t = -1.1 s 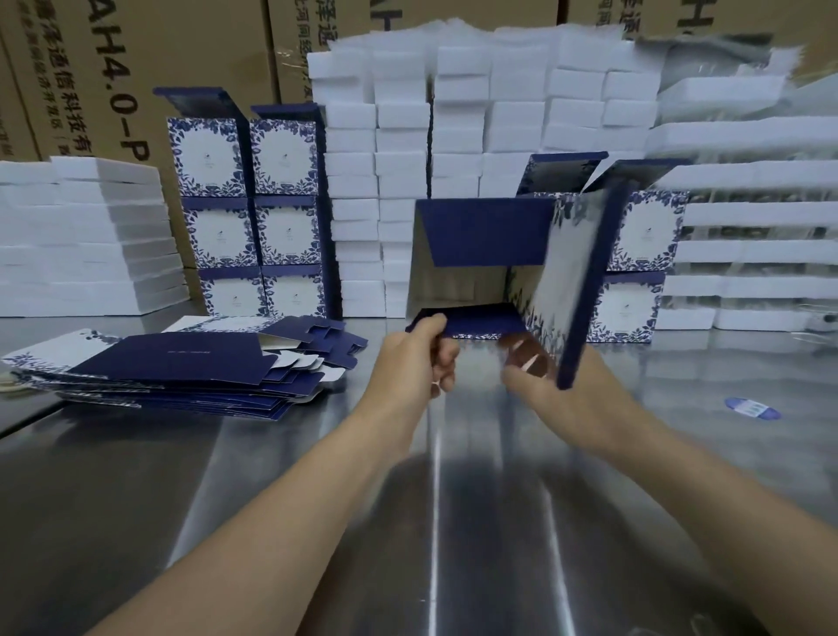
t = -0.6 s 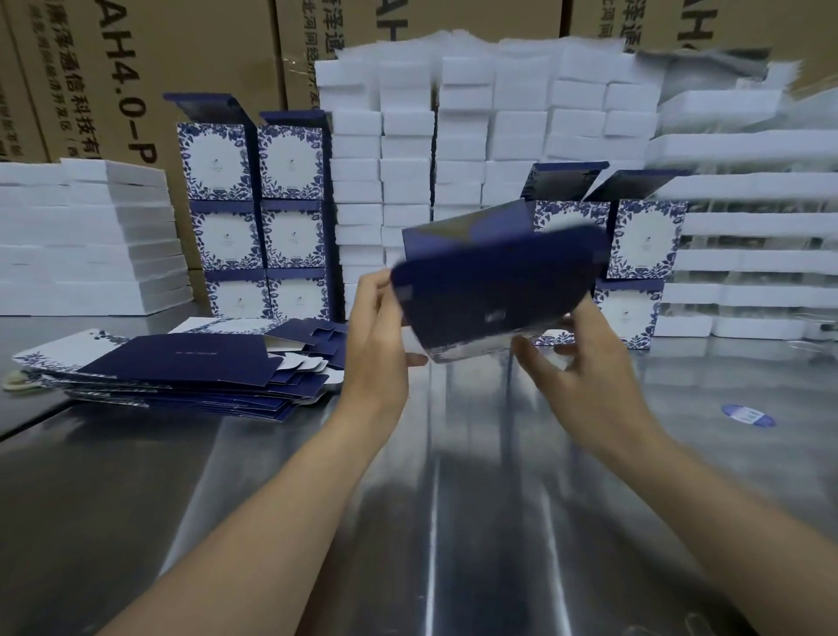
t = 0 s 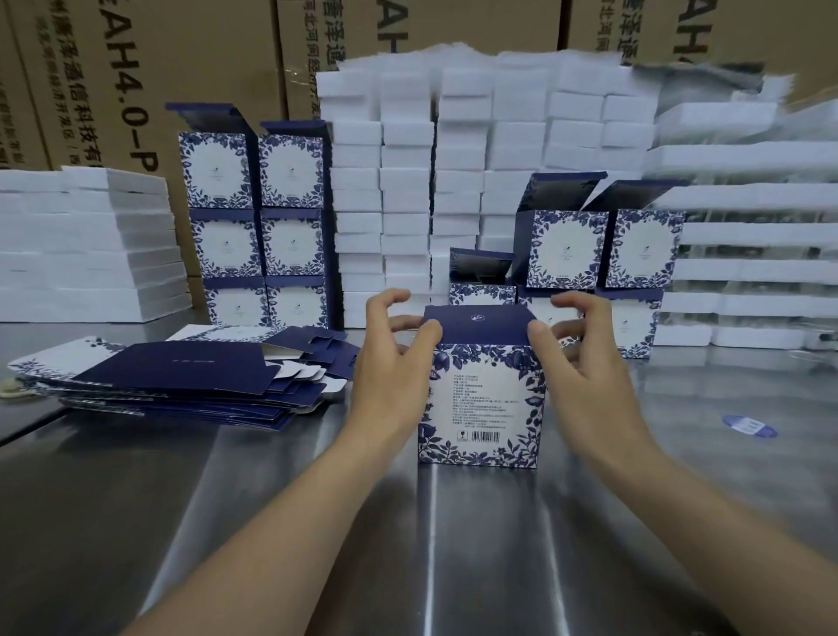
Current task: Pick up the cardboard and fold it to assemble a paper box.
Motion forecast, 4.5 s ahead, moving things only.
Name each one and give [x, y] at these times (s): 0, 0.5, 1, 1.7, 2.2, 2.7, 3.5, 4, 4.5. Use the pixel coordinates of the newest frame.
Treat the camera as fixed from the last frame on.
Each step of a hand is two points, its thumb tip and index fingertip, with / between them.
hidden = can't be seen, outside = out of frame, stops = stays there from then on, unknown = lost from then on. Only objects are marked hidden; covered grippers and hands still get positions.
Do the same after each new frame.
navy and white floral paper box: [481, 387] [480, 392] [478, 391] [478, 391] [477, 387] [475, 365] stops
left hand: [432, 316]/[421, 295] [491, 348]/[488, 335] [479, 342]/[478, 337] [461, 341]/[461, 339] [441, 344]/[445, 335] [436, 333]/[435, 317] [469, 357]/[468, 336] [476, 360]/[480, 361] [452, 354]/[459, 357]
right hand: [535, 320]/[545, 306] [507, 347]/[498, 341] [504, 346]/[498, 343] [511, 345]/[511, 342] [519, 347]/[521, 348] [526, 333]/[523, 317] [503, 361]/[505, 340] [500, 363]/[495, 369] [514, 362]/[515, 365]

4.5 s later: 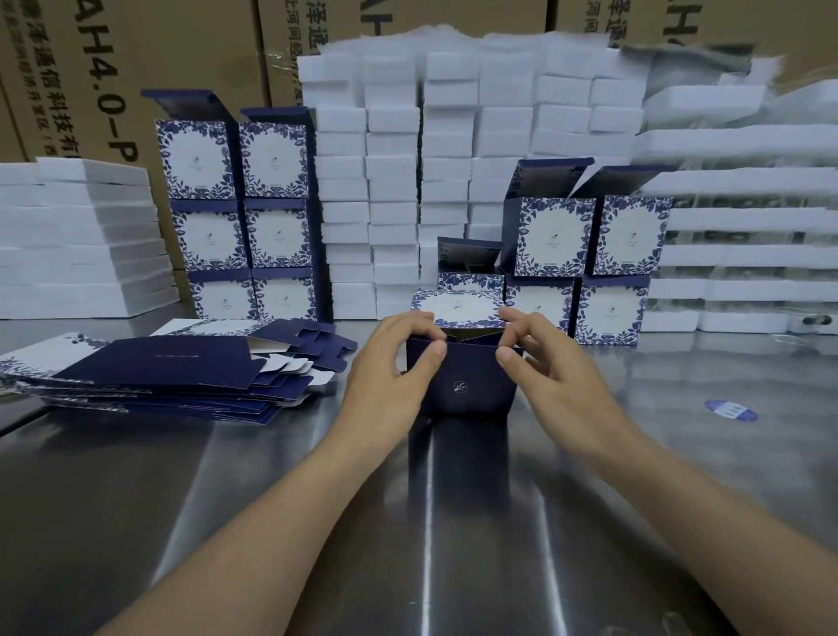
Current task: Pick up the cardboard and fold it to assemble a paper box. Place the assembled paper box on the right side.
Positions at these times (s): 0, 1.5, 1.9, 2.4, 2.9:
navy and white floral paper box: [461, 355] [475, 342] [464, 339] [459, 144] [476, 235]
left hand: [436, 345]/[443, 348] [454, 339]/[462, 258] [452, 321]/[461, 292] [440, 122]/[448, 99] [465, 213]/[467, 190]
right hand: [498, 352]/[500, 355] [457, 419]/[462, 291] [484, 370]/[518, 283] [496, 377]/[509, 300] [496, 383]/[501, 306]

